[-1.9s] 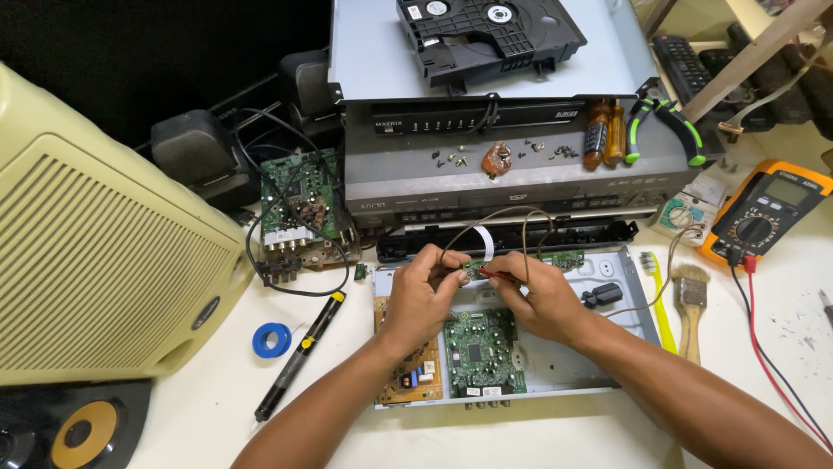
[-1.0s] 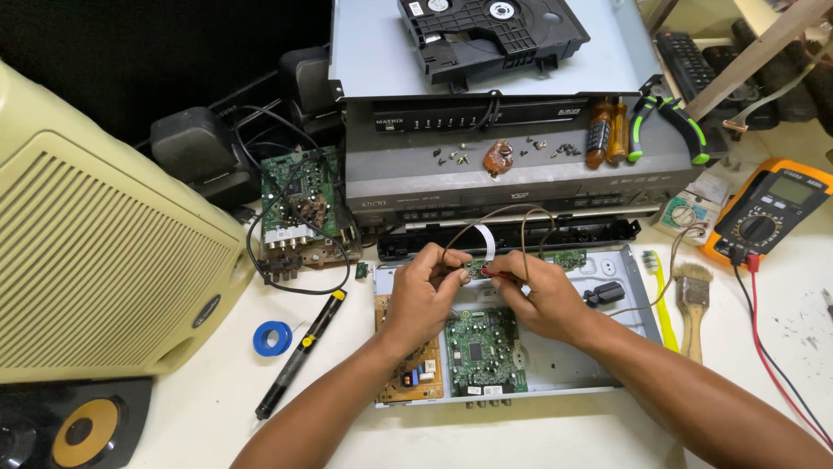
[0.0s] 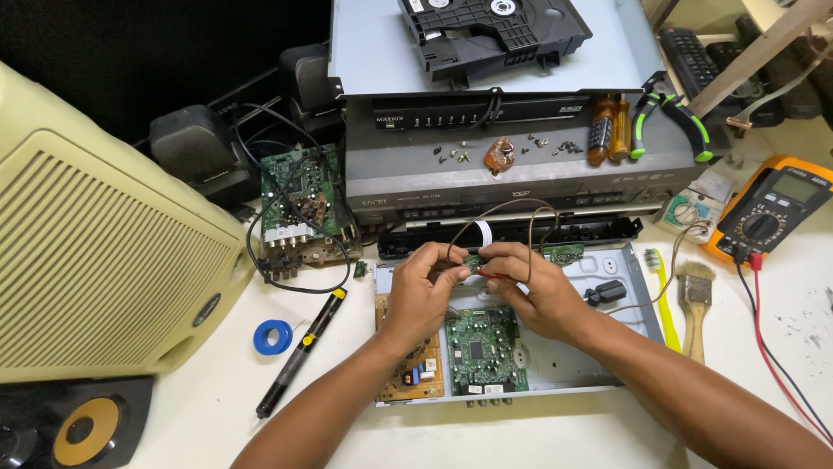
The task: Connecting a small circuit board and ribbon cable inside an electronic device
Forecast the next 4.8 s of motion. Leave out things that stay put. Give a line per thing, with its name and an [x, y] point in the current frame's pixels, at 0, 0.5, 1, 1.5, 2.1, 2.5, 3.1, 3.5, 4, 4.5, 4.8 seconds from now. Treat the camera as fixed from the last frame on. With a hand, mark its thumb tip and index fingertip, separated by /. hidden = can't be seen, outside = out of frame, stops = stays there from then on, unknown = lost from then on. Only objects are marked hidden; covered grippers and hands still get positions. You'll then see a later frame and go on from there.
red multimeter test probe: [495, 276] [493, 278] [493, 277] [493, 277] [492, 275] [494, 276] [494, 275] [498, 266] [513, 263] [517, 257] [505, 262]
right hand: [489, 279]/[482, 273] [489, 282]/[482, 276] [489, 281]/[482, 275] [487, 281]/[480, 274] [487, 278]/[480, 272] [486, 278]/[477, 271] [488, 275]/[478, 271] [494, 269]/[484, 259] [507, 261]/[500, 257] [510, 262]/[508, 255] [503, 269]/[501, 262]

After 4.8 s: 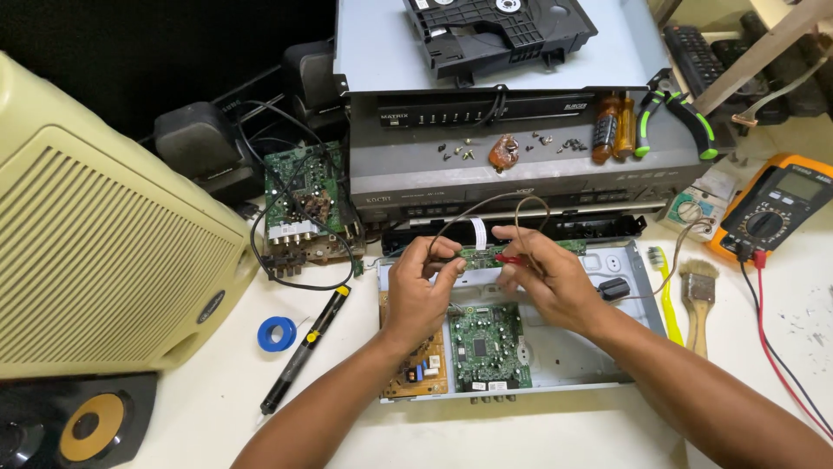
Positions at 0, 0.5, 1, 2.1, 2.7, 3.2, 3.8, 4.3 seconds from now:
left hand: [462, 257]/[448, 256] [468, 258]/[461, 255] [460, 253]/[457, 254] [471, 262]/[462, 259] [478, 266]/[467, 264] [473, 263]/[460, 260] [466, 255]/[451, 254] [460, 253]/[458, 249]
right hand: [507, 266]/[505, 259] [503, 267]/[503, 257] [502, 267]/[502, 259] [496, 274]/[494, 266] [493, 273]/[488, 263] [493, 271]/[488, 265] [491, 263]/[489, 253] [486, 263]/[485, 252]

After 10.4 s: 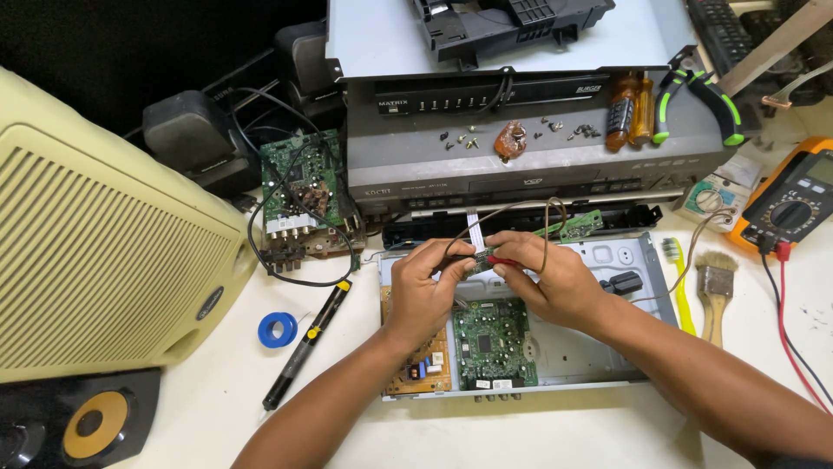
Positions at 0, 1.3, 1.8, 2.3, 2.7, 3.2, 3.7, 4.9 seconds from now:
red multimeter test probe: [504, 261] [507, 259] [506, 260] [520, 254] [512, 260] stops
right hand: [496, 262]/[490, 255] [500, 262]/[495, 256] [495, 264]/[494, 257] [515, 255]/[509, 246] [501, 262]/[496, 254] [500, 266]/[495, 259] [505, 258]/[502, 254] [500, 266]/[494, 258]

